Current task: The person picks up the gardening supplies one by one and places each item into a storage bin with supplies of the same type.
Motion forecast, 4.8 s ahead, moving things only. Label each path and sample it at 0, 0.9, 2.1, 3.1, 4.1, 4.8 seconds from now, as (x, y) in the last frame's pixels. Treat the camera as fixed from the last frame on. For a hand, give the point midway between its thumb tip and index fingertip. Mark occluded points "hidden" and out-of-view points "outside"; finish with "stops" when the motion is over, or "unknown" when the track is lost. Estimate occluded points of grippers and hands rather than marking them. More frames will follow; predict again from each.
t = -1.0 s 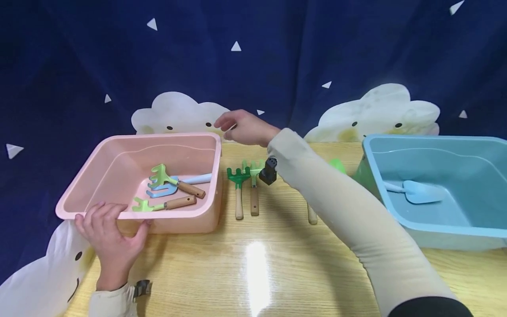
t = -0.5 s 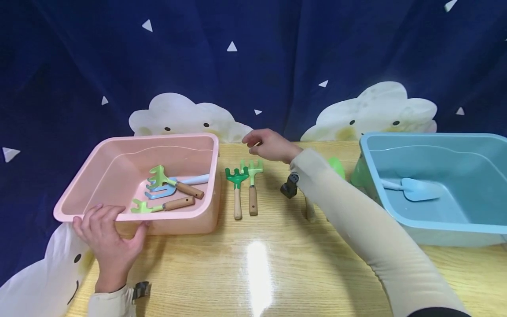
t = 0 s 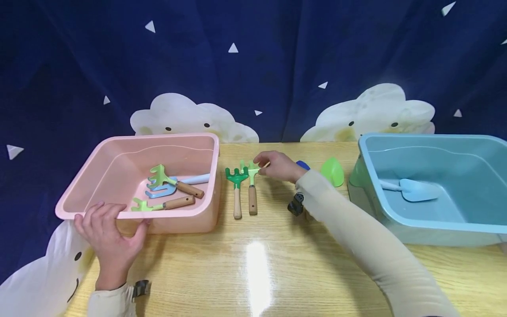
right hand: (258, 167) (255, 186) (256, 193) stops

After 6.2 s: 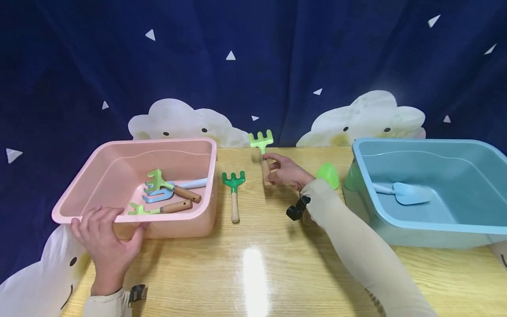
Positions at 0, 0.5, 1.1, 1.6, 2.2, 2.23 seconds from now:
light green toy rake with wooden handle: (264, 157) (257, 145) (238, 137) (237, 127) (232, 118) (231, 118)
right hand: (266, 168) (260, 156) (243, 149) (244, 140) (240, 132) (240, 132)

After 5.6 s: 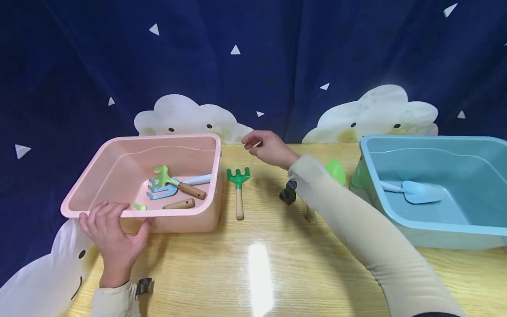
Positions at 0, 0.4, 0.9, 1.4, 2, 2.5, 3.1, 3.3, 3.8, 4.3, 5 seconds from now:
dark green toy rake with pale wooden handle: (239, 192) (239, 192) (239, 192) (238, 192) (235, 192) (239, 191) (241, 189) (242, 190) (242, 191) (242, 190) (249, 185)
right hand: (249, 147) (249, 165) (247, 183) (240, 193) (239, 195) (242, 192) (245, 192) (245, 193) (247, 197) (247, 196) (255, 191)

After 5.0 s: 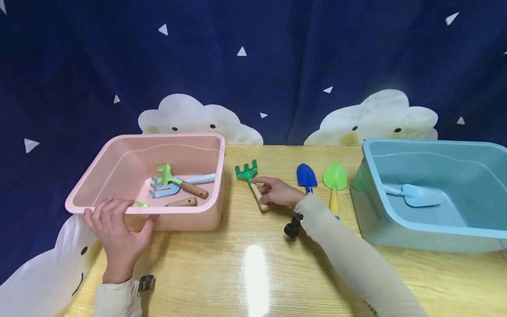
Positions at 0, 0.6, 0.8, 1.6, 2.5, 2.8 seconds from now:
dark green toy rake with pale wooden handle: (253, 185) (264, 169) (267, 167) (263, 159) (223, 149) (205, 140)
right hand: (258, 191) (269, 177) (274, 175) (271, 168) (236, 159) (221, 151)

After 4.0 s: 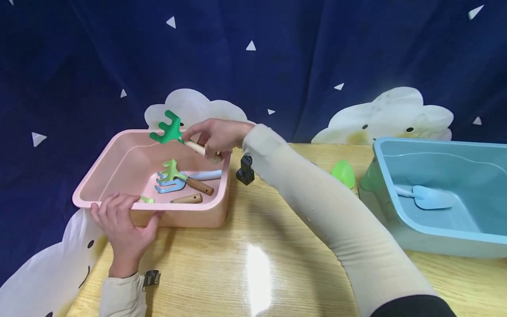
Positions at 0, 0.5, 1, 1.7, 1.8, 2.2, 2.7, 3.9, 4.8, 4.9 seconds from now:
dark green toy rake with pale wooden handle: (186, 141) (186, 143) (205, 178) stops
left hand: (149, 203) (150, 204) (151, 204) (151, 205) (151, 205) (151, 204) (150, 205) (282, 208) (337, 185) (343, 186)
right hand: (198, 150) (199, 150) (202, 139) (256, 146) (264, 148) (280, 157) (285, 161) outside outside outside

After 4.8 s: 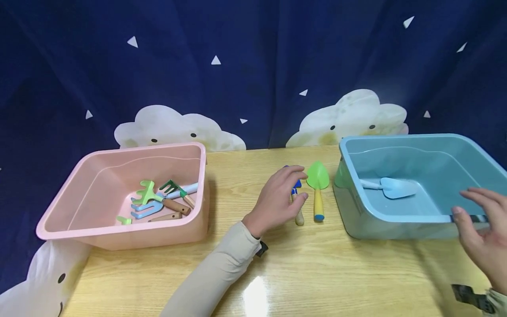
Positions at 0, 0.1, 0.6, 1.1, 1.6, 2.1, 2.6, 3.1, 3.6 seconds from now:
left hand: (308, 186) (314, 187) (355, 216) (354, 226) (325, 210) (307, 197) (296, 197) stops
right hand: (464, 197) (462, 199) (447, 213) (451, 219) (452, 219) (451, 218) (448, 219) (443, 216) (444, 216)

